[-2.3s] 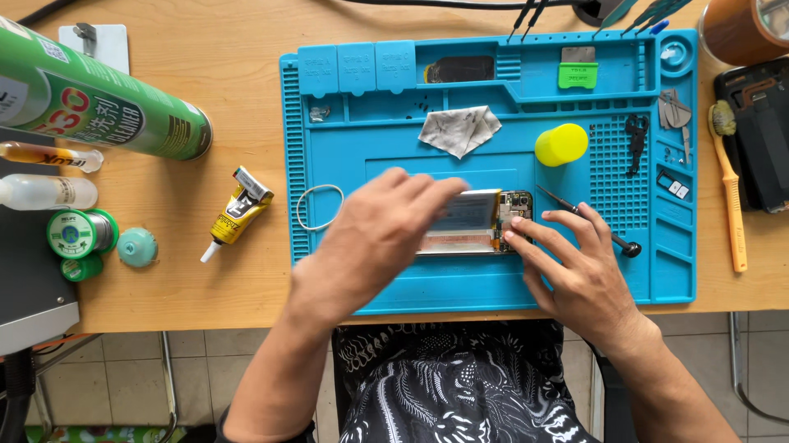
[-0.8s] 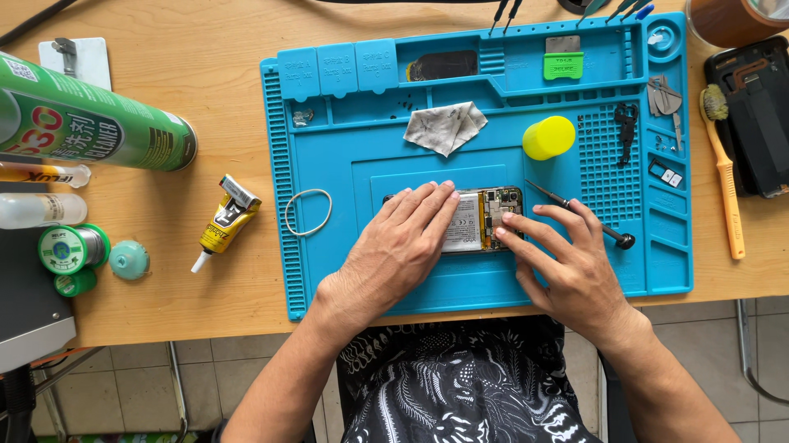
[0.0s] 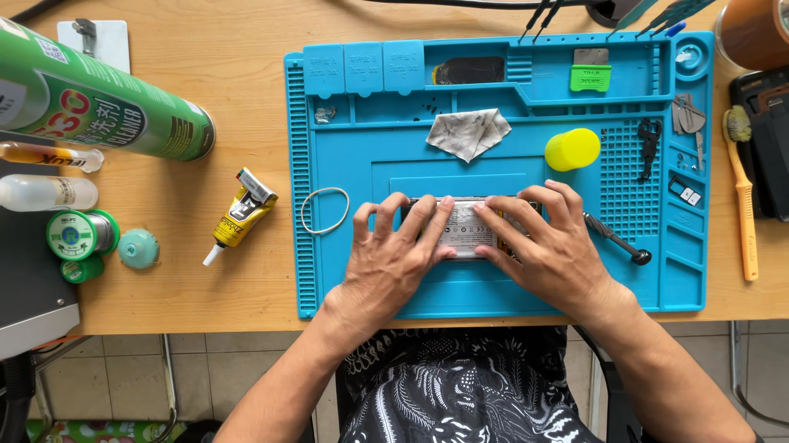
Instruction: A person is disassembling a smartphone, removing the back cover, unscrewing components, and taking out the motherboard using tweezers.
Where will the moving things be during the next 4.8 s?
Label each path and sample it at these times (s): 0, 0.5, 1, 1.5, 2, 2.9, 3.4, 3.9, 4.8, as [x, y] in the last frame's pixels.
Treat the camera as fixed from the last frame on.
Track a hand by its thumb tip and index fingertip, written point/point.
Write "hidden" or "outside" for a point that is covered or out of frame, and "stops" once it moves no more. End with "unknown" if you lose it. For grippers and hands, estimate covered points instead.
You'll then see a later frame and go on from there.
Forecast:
opened smartphone: [469, 228] [471, 227] [474, 226] [474, 227] [482, 224] [515, 277] [505, 291] [496, 299] [491, 305]
left hand: [458, 255]/[450, 207] [453, 252]/[451, 210] [472, 253]/[465, 208] [478, 274]/[470, 221] [483, 272]/[490, 199] [508, 286]/[476, 230] [494, 289]/[499, 287] [492, 283]/[479, 292] [519, 302]/[527, 298]
right hand: [476, 253]/[480, 213] [482, 248]/[477, 216] [480, 249]/[478, 215] [585, 241]/[599, 202] [598, 254]/[604, 231] [527, 304]/[510, 274] [518, 316]/[501, 288] [510, 318]/[495, 301] [503, 321]/[493, 314]

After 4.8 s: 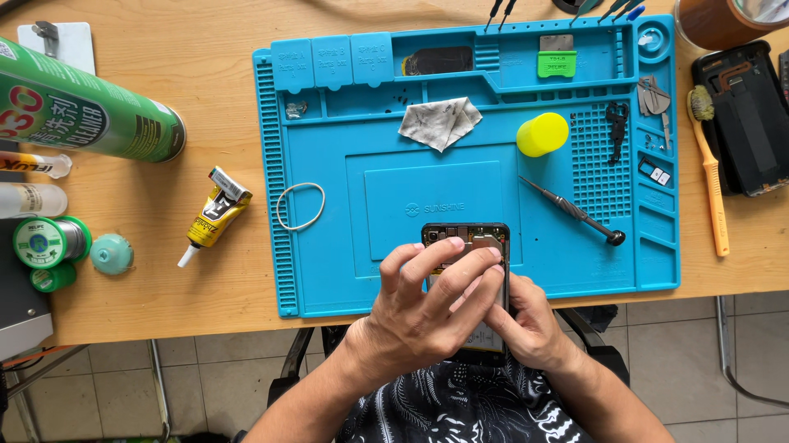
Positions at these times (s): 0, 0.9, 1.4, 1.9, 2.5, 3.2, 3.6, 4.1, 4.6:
opened smartphone: [466, 290] [467, 294] [465, 290] [494, 287] [499, 271] [389, 261] [386, 269] [375, 281] [383, 273]
left hand: [488, 283]/[496, 279] [476, 260]/[482, 272] [481, 256]/[483, 265] [493, 365]/[477, 272] [485, 332]/[483, 262] [386, 260]/[391, 226] [399, 274]/[402, 238] [386, 286]/[384, 253] [389, 276]/[384, 239]
right hand: [482, 308]/[472, 302] [473, 308]/[488, 314] [471, 305]/[477, 305] [511, 301]/[489, 280] [516, 294]/[507, 259] [667, 162]/[696, 114] [646, 135]/[651, 98] [459, 232]/[442, 206] [458, 268]/[464, 233]

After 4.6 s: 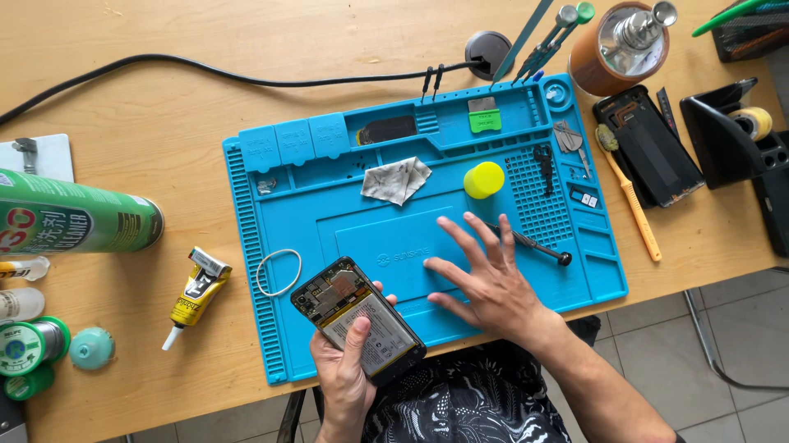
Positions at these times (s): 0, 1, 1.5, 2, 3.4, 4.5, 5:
opened smartphone: [359, 322] [359, 320] [362, 323] [362, 325] [379, 352] [387, 353] [387, 351]
curved metal tweezers: [521, 39] [521, 39] [521, 39] [521, 39] [479, 292] [485, 292] [473, 292]
left hand: [365, 325]/[356, 290] [368, 322]/[366, 288] [369, 321]/[366, 288] [370, 326]/[367, 293] [392, 358]/[401, 316] [402, 361]/[410, 320] [402, 358]/[407, 318]
right hand: [428, 306]/[429, 272] [426, 306]/[431, 272] [428, 299]/[431, 273] [487, 98]/[465, 88] [469, 320]/[437, 315] [469, 331]/[440, 317] [464, 327]/[435, 313]

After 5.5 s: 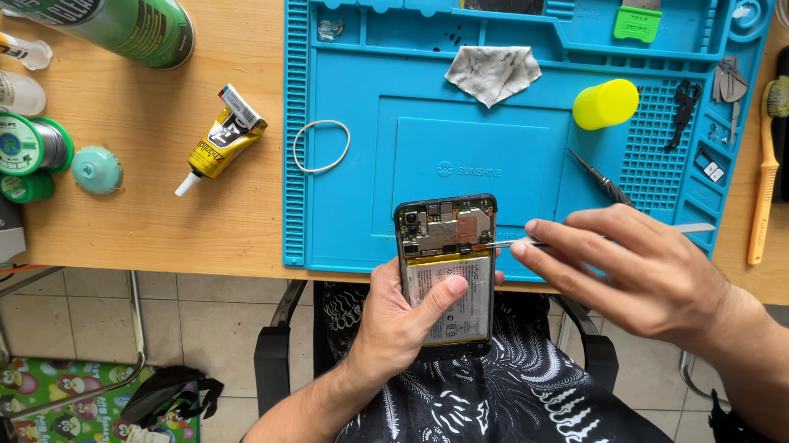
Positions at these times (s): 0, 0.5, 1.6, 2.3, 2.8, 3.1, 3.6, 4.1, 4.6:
opened smartphone: [448, 277] [452, 280] [465, 289] [476, 292] [459, 280] [453, 273] [404, 227] [449, 245] [448, 226]
curved metal tweezers: [600, 236] [615, 239] [600, 289] [583, 290] [638, 224] [588, 171] [523, 174] [504, 168] [504, 168]
left hand: [467, 286]/[477, 247] [472, 294]/[483, 252] [485, 308]/[489, 277] [493, 313]/[493, 281] [480, 292]/[490, 253] [472, 285]/[485, 246] [424, 248]/[420, 222] [461, 269]/[488, 232] [474, 256]/[497, 198]
right hand: [554, 267]/[522, 250] [545, 280]/[526, 266] [527, 284]/[513, 288] [523, 285]/[527, 281] [639, 242]/[597, 197] [597, 181]/[599, 167] [526, 188]/[559, 204] outside unknown

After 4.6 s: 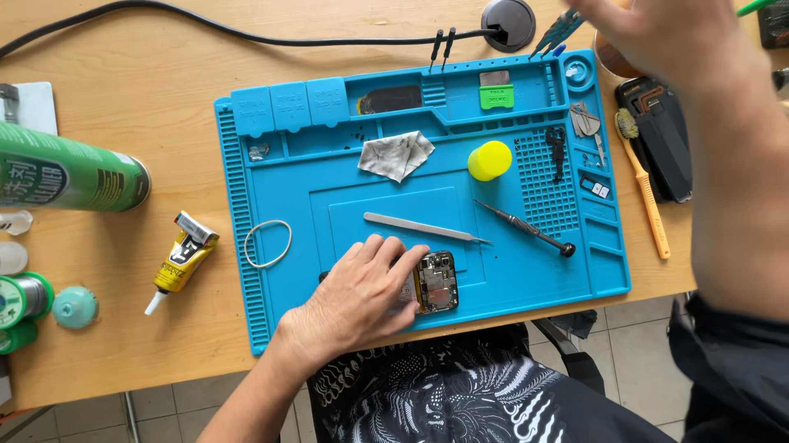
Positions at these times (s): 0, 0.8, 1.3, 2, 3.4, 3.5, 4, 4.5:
gray precision screwdriver: [525, 228] [502, 310] [462, 314] [450, 321] [427, 318] [445, 312] [542, 271] [664, 242]
left hand: [418, 309]/[422, 255] [422, 308]/[420, 271] [419, 307]/[420, 270] [419, 307]/[418, 271] [417, 307]/[418, 270] [418, 308]/[419, 268] [471, 279]/[453, 284] [503, 156]/[522, 159]

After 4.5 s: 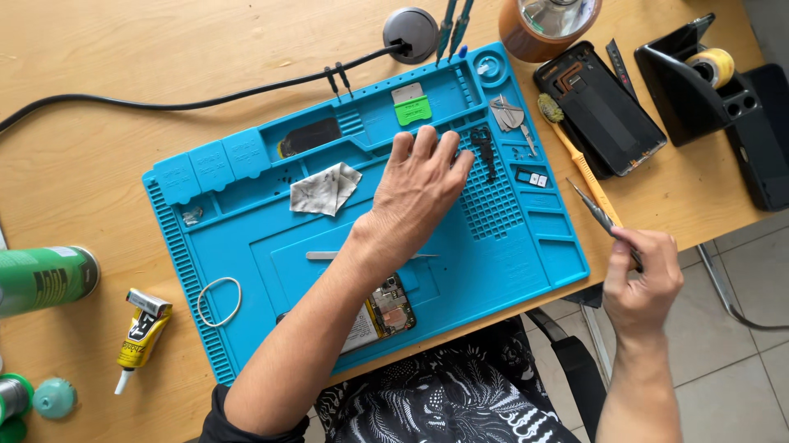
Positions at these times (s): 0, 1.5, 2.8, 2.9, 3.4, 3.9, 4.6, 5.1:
curved metal tweezers: [335, 256] [335, 256] [444, 369] [438, 391] [436, 392] [428, 399] [440, 388] [443, 379]
gray precision screwdriver: [608, 224] [600, 209] [553, 225] stops
left hand: [432, 170]/[450, 170] outside [374, 341]/[386, 325] [375, 342]/[386, 325] [372, 343]/[388, 323] [373, 341]/[388, 322] [376, 343]/[382, 323] [375, 344]/[380, 322]
right hand: [623, 245]/[616, 239] [607, 233]/[602, 223] [441, 355]/[442, 349] [429, 369]/[433, 367] [420, 368]/[425, 367] [425, 375]/[414, 374] [423, 365]/[421, 361] [424, 361]/[420, 359]

